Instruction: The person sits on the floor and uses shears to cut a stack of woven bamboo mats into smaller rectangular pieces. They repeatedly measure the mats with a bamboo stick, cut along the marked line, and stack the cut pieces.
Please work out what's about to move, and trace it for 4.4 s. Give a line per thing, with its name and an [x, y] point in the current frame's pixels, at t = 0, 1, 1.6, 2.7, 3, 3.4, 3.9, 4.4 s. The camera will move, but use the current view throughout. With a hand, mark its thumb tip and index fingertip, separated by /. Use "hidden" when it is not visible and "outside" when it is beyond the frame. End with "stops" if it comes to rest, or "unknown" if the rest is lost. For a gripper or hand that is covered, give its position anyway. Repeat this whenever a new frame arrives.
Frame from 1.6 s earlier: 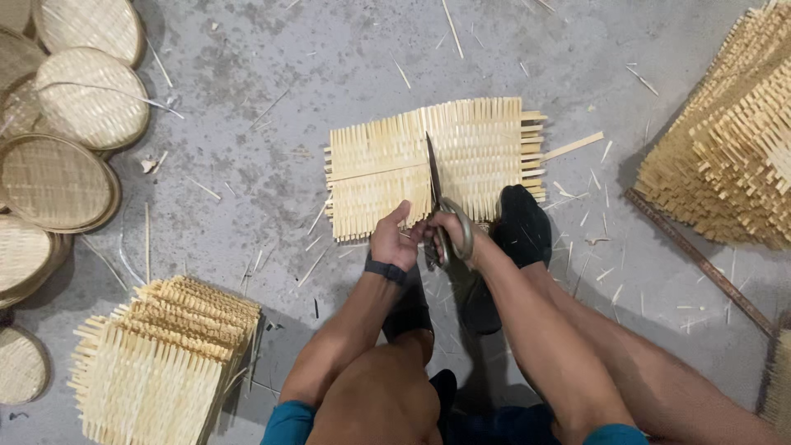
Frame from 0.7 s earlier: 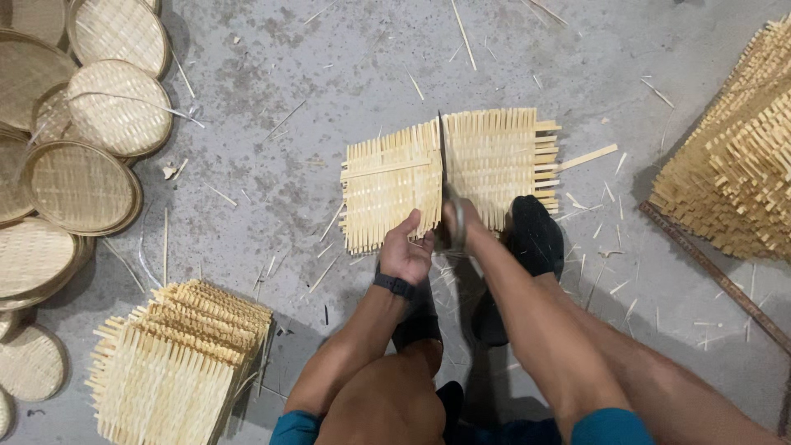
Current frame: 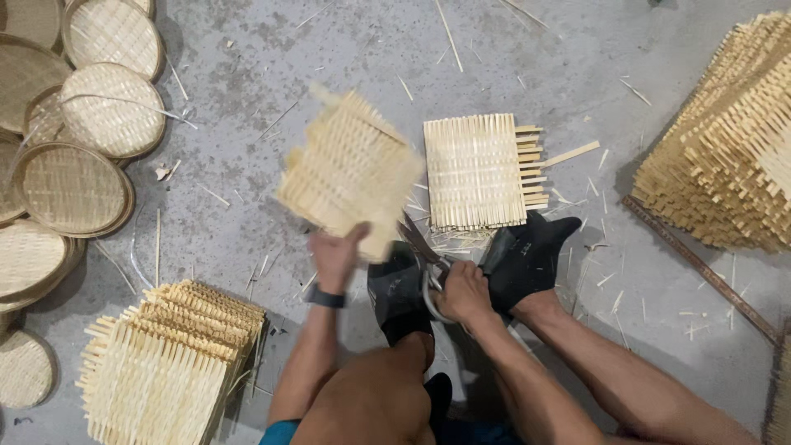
large metal shears: [428, 262] [446, 253] stops
flat bamboo measuring stick: [358, 117] [406, 107] [403, 93] [596, 243] [598, 250] [704, 191] outside outside
square-cut woven bamboo mats: [350, 173] [482, 157] [471, 161] outside [159, 387] [185, 350] stops
square-cut woven bamboo mats: [477, 171] [479, 168] [476, 167] [110, 428] [175, 373] hidden hidden hidden
thick stack of long woven bamboo mats: [729, 138] [729, 138] [729, 138] [729, 138] [729, 138] [729, 138] outside outside
left hand: [363, 225]/[357, 234] [423, 164]/[421, 177] [441, 175]/[426, 168] [161, 422]/[163, 413] [205, 379]/[206, 374] [224, 363]/[229, 357] [390, 308]/[388, 305] [347, 325]/[345, 323]
right hand: [429, 292]/[457, 267] [489, 202]/[491, 196] [473, 207]/[470, 207] [594, 233]/[577, 243] [595, 244]/[577, 248] outside outside [564, 200]/[574, 193]

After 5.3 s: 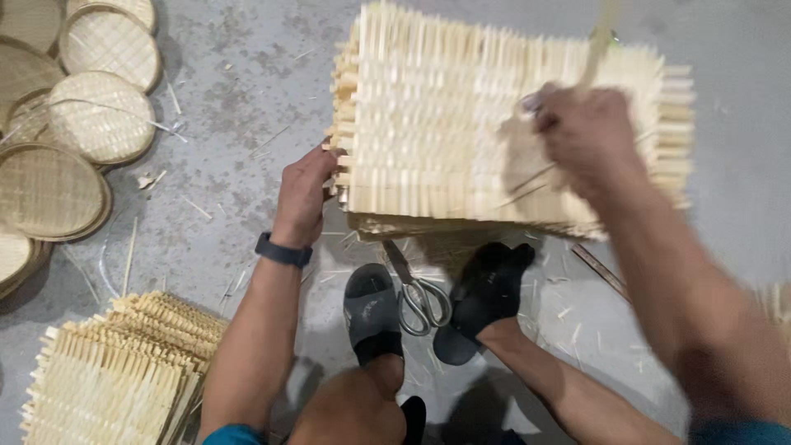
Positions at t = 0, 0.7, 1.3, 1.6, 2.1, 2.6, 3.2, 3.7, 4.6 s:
flat bamboo measuring stick: [598, 52] [494, 109] [486, 116] [495, 93] [449, 129] [480, 92] [477, 99] [467, 97] [534, 78]
thick stack of long woven bamboo mats: [509, 126] [446, 135] stops
white plastic tie string: [538, 105] [467, 124] [470, 135] [473, 135] [469, 131] [469, 132] [470, 134] [468, 136] [461, 144]
left hand: [335, 154]/[349, 143] [471, 138]/[460, 114] [460, 136]/[461, 130] [458, 135]/[461, 129] [460, 140]/[463, 135] [458, 139]/[459, 133] [455, 141]/[460, 132] [451, 141]/[460, 129] [454, 151]/[452, 140]
right hand: [507, 156]/[506, 156] [473, 115]/[465, 139] [473, 131]/[474, 150] [483, 113]/[479, 113] [482, 127]/[482, 115] [483, 111]/[492, 116] [467, 119]/[479, 136] [463, 120]/[478, 138] [511, 82]/[497, 96]

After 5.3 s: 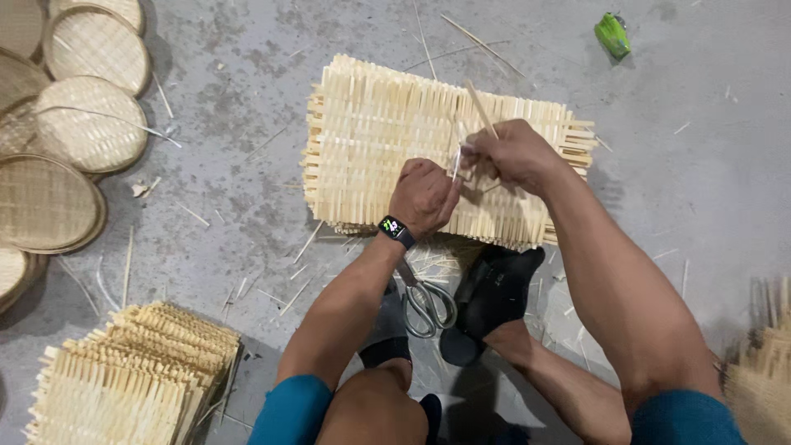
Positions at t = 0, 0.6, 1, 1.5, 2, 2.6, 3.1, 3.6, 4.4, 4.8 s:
flat bamboo measuring stick: [483, 115] [491, 129] [492, 129] [510, 147] [597, 167] [548, 139] [473, 287] [499, 297] [542, 315] [566, 273]
white plastic tie string: [460, 158] [458, 157] [463, 166] [471, 173] [452, 161] [472, 198] [454, 268] outside [706, 391] [706, 391]
left hand: [459, 181]/[446, 194] [461, 184]/[449, 192] [456, 174]/[445, 187] [450, 174]/[448, 173] [445, 173]/[442, 171] [465, 212]/[453, 220] [435, 256]/[456, 205] [420, 234]/[454, 202] [341, 190]/[307, 173] [349, 193]/[310, 180]
right hand: [469, 138]/[468, 153] [464, 148]/[450, 150] [464, 152]/[467, 170] [481, 164]/[488, 188] [539, 186]/[540, 177] [504, 167]/[490, 183] [452, 298]/[450, 312] [521, 314]/[523, 325] [541, 319]/[543, 308] [542, 262]/[536, 260]

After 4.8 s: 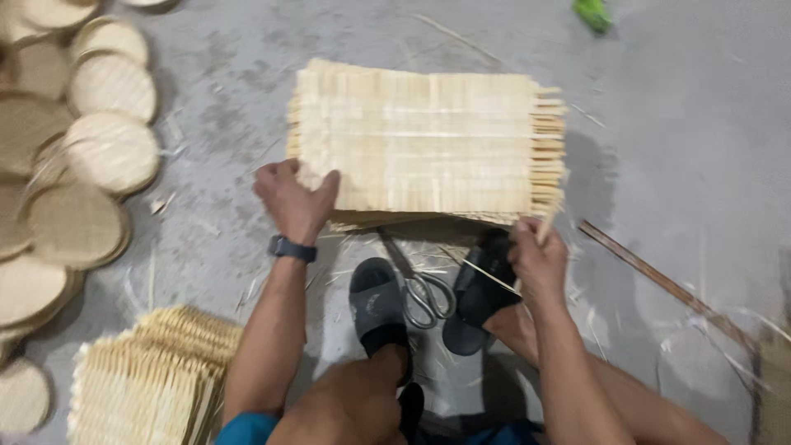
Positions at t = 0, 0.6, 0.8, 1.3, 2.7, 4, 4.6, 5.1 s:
flat bamboo measuring stick: [544, 232] [520, 261] [516, 258] [518, 264] [512, 218] [467, 237] [486, 268] [461, 265]
batch of woven bamboo mats: hidden [429, 142] [427, 130] [488, 155] [442, 142] [445, 136] [417, 133] [426, 183]
left hand: [331, 178]/[296, 170] [323, 172]/[294, 152] [350, 184]/[336, 170] [389, 233]/[381, 205] [328, 158]/[317, 147] [332, 143]/[315, 137] [325, 143]/[315, 127] [324, 204]/[319, 188]
right hand: [518, 224]/[515, 224] [499, 243]/[495, 248] [500, 239]/[488, 249] [541, 240]/[511, 248] [485, 201]/[495, 201] [472, 190]/[473, 196] [507, 227]/[486, 234] [477, 279]/[480, 258]

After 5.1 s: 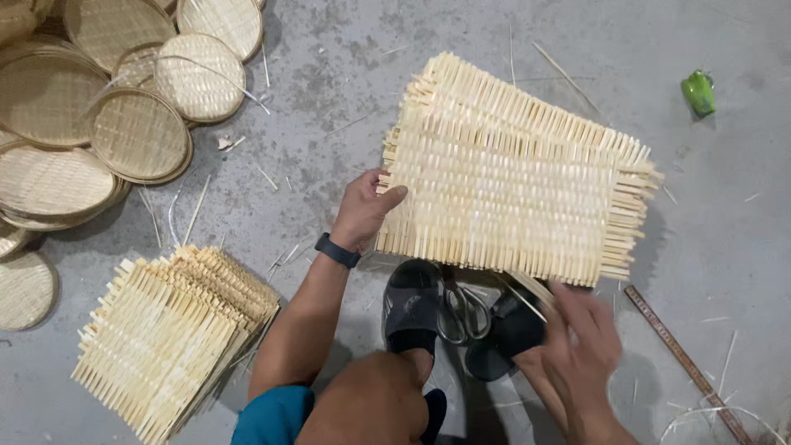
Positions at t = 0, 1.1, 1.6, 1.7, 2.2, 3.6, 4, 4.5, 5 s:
large metal shears: [457, 304] [457, 304] [457, 304] [457, 304] [457, 304] [442, 295] [479, 358] [466, 295] [457, 295]
flat bamboo measuring stick: [534, 288] [427, 202] [546, 219] [546, 215] [554, 204] [426, 203] [426, 188] [424, 190] [435, 196]
batch of woven bamboo mats: [509, 198] [498, 195] [491, 196] [486, 195] [487, 194] [493, 199] [495, 196] [494, 196] [504, 202]
left hand: [403, 188]/[400, 171] [391, 207]/[389, 186] [390, 204]/[388, 185] [391, 205]/[389, 185] [390, 207]/[391, 190] [394, 199]/[396, 185] [394, 185]/[398, 172] [393, 188]/[397, 175] [361, 229]/[408, 227]
right hand: [548, 306]/[559, 286] [439, 204]/[444, 201] [551, 210]/[556, 217] [547, 208]/[552, 215] [541, 196]/[549, 202] [447, 326]/[454, 309] [466, 382]/[465, 384] [458, 310]/[448, 326] [445, 312]/[444, 324]

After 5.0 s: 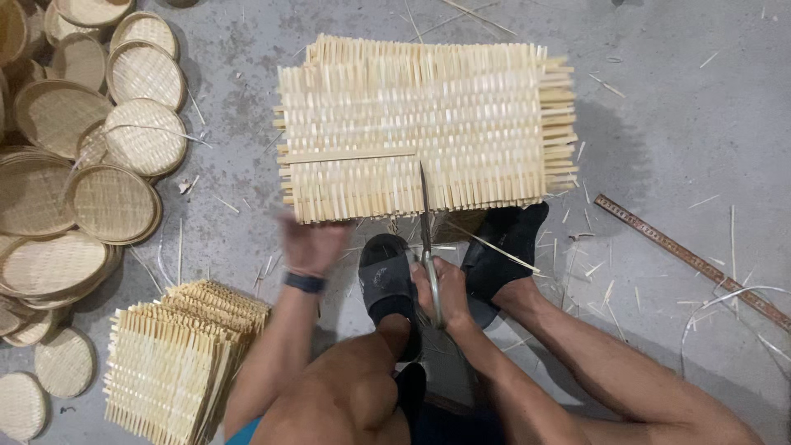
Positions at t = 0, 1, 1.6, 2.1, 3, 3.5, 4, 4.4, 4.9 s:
large metal shears: [428, 247] [429, 214] [421, 203] [414, 200] [422, 173] [416, 156] [435, 283] [447, 341] [447, 341]
flat bamboo measuring stick: [349, 155] [363, 167] [357, 173] [353, 170] [359, 174] [352, 165] [269, 142] [446, 221] [545, 168]
batch of woven bamboo mats: [420, 138] [430, 137] [421, 138] [415, 140] [372, 152] [369, 149] [295, 112] [465, 219] [538, 169]
woven bamboo mat halves with long fringe: hidden hidden hidden hidden [499, 134] [496, 152] [496, 152] [473, 165] [451, 177]
left hand: [287, 205]/[333, 191] [397, 185]/[406, 187] [396, 187]/[405, 189] [393, 190]/[401, 191] [398, 196]/[406, 192] [396, 189]/[399, 178] [324, 193]/[326, 187] [403, 259]/[419, 213] [423, 133]/[419, 124]
right hand: [415, 266]/[420, 279] [424, 225]/[430, 240] [426, 218]/[429, 236] [420, 218]/[425, 234] [431, 199]/[430, 197] [421, 170]/[429, 178] [461, 300]/[481, 282] [518, 271]/[542, 209] [520, 211]/[521, 200]

